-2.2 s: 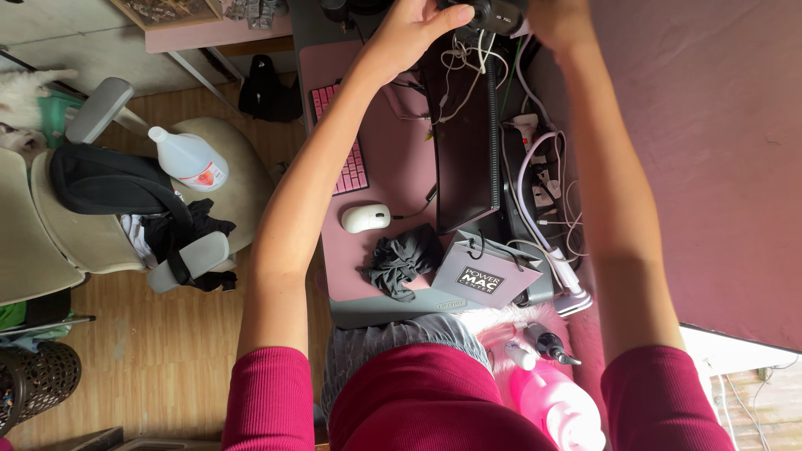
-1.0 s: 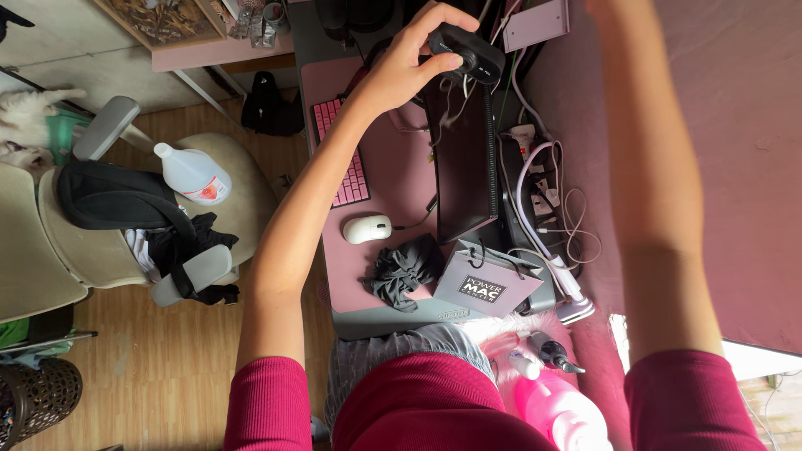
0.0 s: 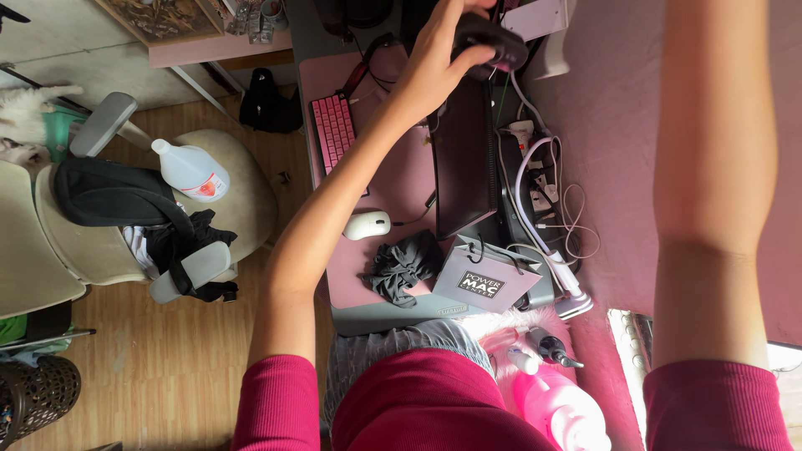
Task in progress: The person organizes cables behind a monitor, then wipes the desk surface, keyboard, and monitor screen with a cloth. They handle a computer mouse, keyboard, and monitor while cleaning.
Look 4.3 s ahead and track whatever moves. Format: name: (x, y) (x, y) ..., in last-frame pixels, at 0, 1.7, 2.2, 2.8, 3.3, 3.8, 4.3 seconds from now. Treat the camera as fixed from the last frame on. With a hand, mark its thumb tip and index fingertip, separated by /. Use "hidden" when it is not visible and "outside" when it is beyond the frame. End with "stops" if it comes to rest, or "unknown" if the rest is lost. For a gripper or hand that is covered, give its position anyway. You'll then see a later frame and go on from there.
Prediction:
black webcam: (491, 43) (489, 26) hidden hidden hidden (487, 23) (468, 42)
white cable with yellow plug: hidden (462, 71) (440, 104) (397, 145) (394, 157) (386, 164) (375, 197)
left hand: (492, 51)/outside (469, 8)/(478, 9) (443, 70)/(450, 66) (385, 102)/(392, 100) (378, 115)/(384, 112) (375, 122)/(384, 119) (339, 112)/(349, 104)

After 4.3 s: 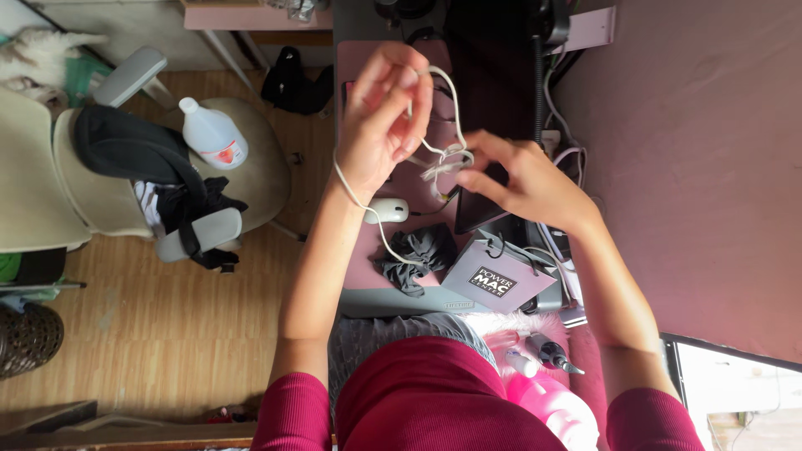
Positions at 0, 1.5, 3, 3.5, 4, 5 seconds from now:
white cable with yellow plug: (446, 155) (383, 266) (357, 261) (332, 263) (339, 249) (346, 244)
left hand: (407, 76)/(416, 70) (385, 249)/(380, 241) (348, 248)/(344, 243) (336, 243)/(338, 243) (337, 234)/(333, 225) (297, 216)/(301, 221)
right hand: (463, 178)/(459, 149) (387, 240)/(388, 216) (379, 254)/(376, 250) (338, 258)/(348, 254) (371, 240)/(364, 245) (399, 231)/(405, 227)

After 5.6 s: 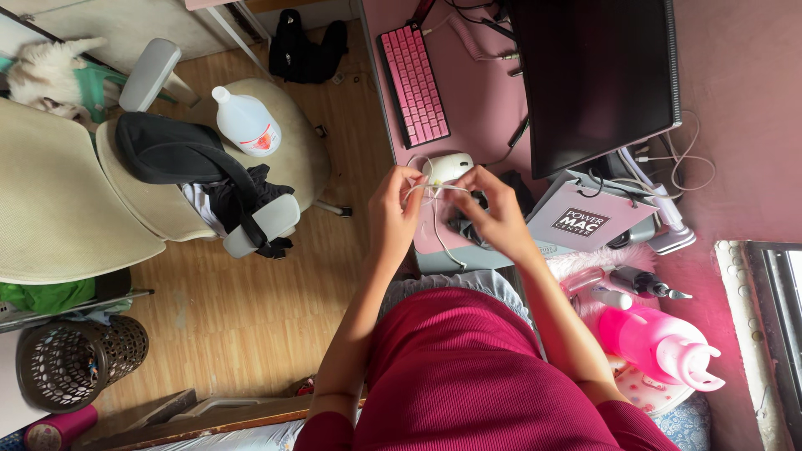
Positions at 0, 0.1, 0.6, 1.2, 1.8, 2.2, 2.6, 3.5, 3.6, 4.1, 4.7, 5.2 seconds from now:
white cable with yellow plug: (435, 190) (434, 204) (430, 198) (436, 181) (457, 193) (464, 211) (461, 201) (360, 195) (321, 188) (374, 202) (334, 204) (343, 207)
left hand: (422, 184)/(418, 178) (420, 185)/(415, 177) (389, 175)/(397, 179) (404, 184)/(415, 188) (438, 217)/(429, 181) (448, 215)/(450, 218) (424, 216)/(429, 217) (284, 165)/(300, 160) (195, 172)/(219, 174) (348, 189)/(354, 193) (269, 169)/(269, 184) (240, 177)/(247, 190)
right hand: (455, 195)/(455, 195) (470, 190)/(463, 201) (464, 204)/(470, 188) (483, 191)/(477, 186) (480, 197)/(477, 197) (478, 211)/(474, 200) (506, 186)/(507, 181) (503, 185)/(493, 202) (514, 182)/(505, 200) (436, 200)/(444, 206) (496, 195)/(492, 207) (538, 185)/(527, 189)

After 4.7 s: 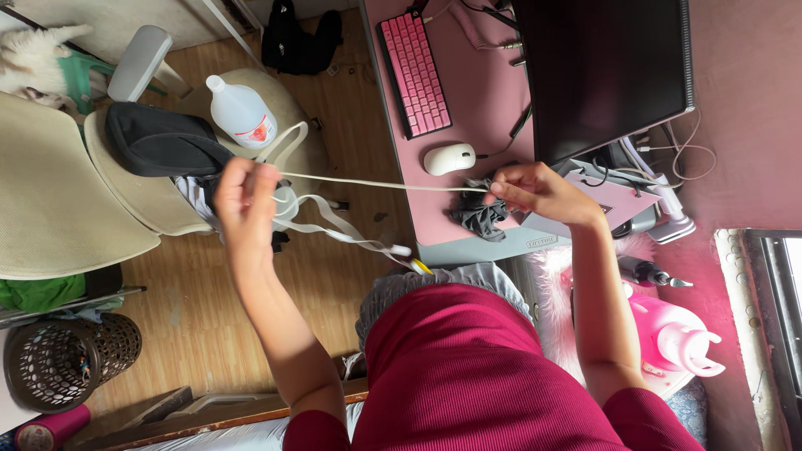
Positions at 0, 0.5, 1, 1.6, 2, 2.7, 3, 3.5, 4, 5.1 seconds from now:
white cable with yellow plug: (332, 200) (341, 203) (413, 228) (338, 182) (430, 153) (357, 196) (415, 123) (394, 215) (370, 201) (411, 223)
left hand: (266, 165)/(266, 180) (236, 173)/(243, 187) (366, 242)/(358, 247) (299, 159)/(298, 168) (404, 183)/(395, 190) (335, 167)/(340, 181) (380, 178)/(384, 193) (361, 230)/(365, 239) (313, 175)/(318, 180) (385, 209)/(386, 208)
right hand: (495, 191)/(491, 203) (537, 180)/(526, 184) (590, 115)/(590, 102) (459, 243)/(442, 254) (450, 135)/(443, 152) (427, 227)/(431, 241) (485, 134)/(478, 145) (487, 146)/(478, 144) (430, 236)/(436, 249) (436, 230)/(437, 249)

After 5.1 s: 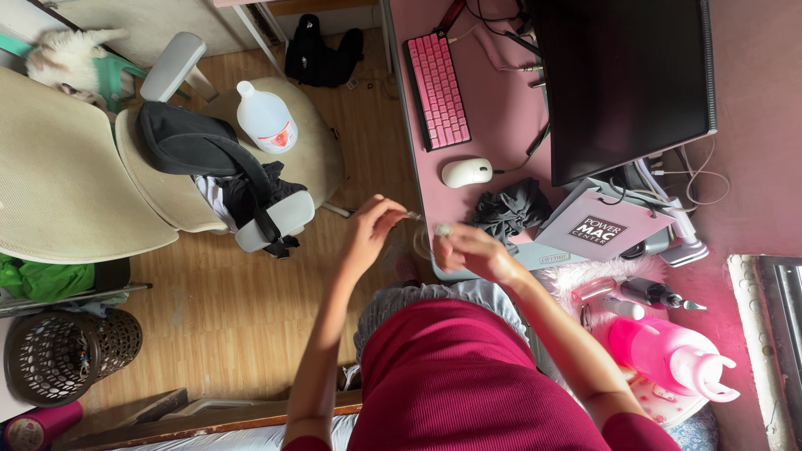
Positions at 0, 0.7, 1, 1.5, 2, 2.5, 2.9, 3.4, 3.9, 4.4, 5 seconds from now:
white cable with yellow plug: (426, 231) (459, 210) (431, 254) (491, 179) (447, 231) (474, 215) (500, 202) (646, 167) (593, 174) (592, 168) hidden
Power Mac Center paper bag: (603, 225) (603, 225) (603, 225) (603, 225) (603, 225) (603, 225) (603, 225) (603, 225) (611, 211) (611, 226) (571, 264)
left hand: (400, 215)/(402, 215) (431, 241)/(428, 244) (420, 222)/(409, 223) (456, 242)/(457, 252) (444, 211)/(447, 210) (461, 209)/(472, 219) (485, 194)/(492, 209) (519, 209)/(522, 211) (587, 210)/(604, 180) (577, 233)/(586, 220) (537, 266)/(548, 259)
right hand: (450, 238)/(449, 257) (448, 225)/(455, 226) (444, 244)/(442, 272) (485, 193)/(476, 181) (460, 234)/(453, 264) (492, 212)/(478, 226) (519, 203)/(516, 197) (672, 169)/(669, 169) (600, 153)/(601, 154) (584, 133)/(585, 116) (586, 184)/(583, 184)

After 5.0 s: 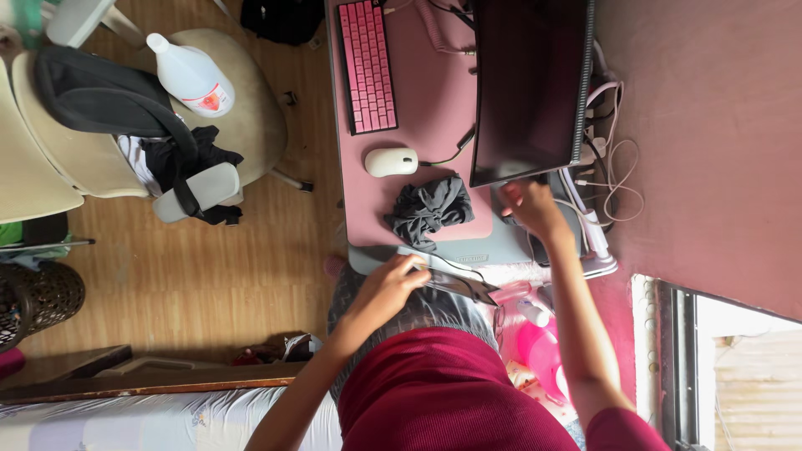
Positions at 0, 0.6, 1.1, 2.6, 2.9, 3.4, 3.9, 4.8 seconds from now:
Power Mac Center paper bag: (454, 282) (316, 300) (282, 275) (461, 235) stops
dark gray cloth: (429, 209) (410, 198) (362, 214) (391, 229) (394, 174) (442, 91) (356, 165) (393, 184)
white computer mouse: (391, 162) (391, 162) (391, 162) (403, 139) (412, 68) (342, 139) (309, 154) (369, 154)
left hand: (414, 282)/(426, 276) (277, 308)/(277, 302) (244, 270)/(243, 265) (403, 153)/(394, 122) (416, 91)/(398, 60) (345, 155)/(325, 138) (318, 162)/(307, 152) (375, 171)/(363, 159)
right hand: (505, 193)/(505, 192) (397, 222)/(421, 202) (376, 221)/(378, 213) (403, 244)/(404, 231) (406, 193)/(415, 175) (445, 115)/(448, 79) (359, 195)/(344, 165) (437, 161)/(451, 160)

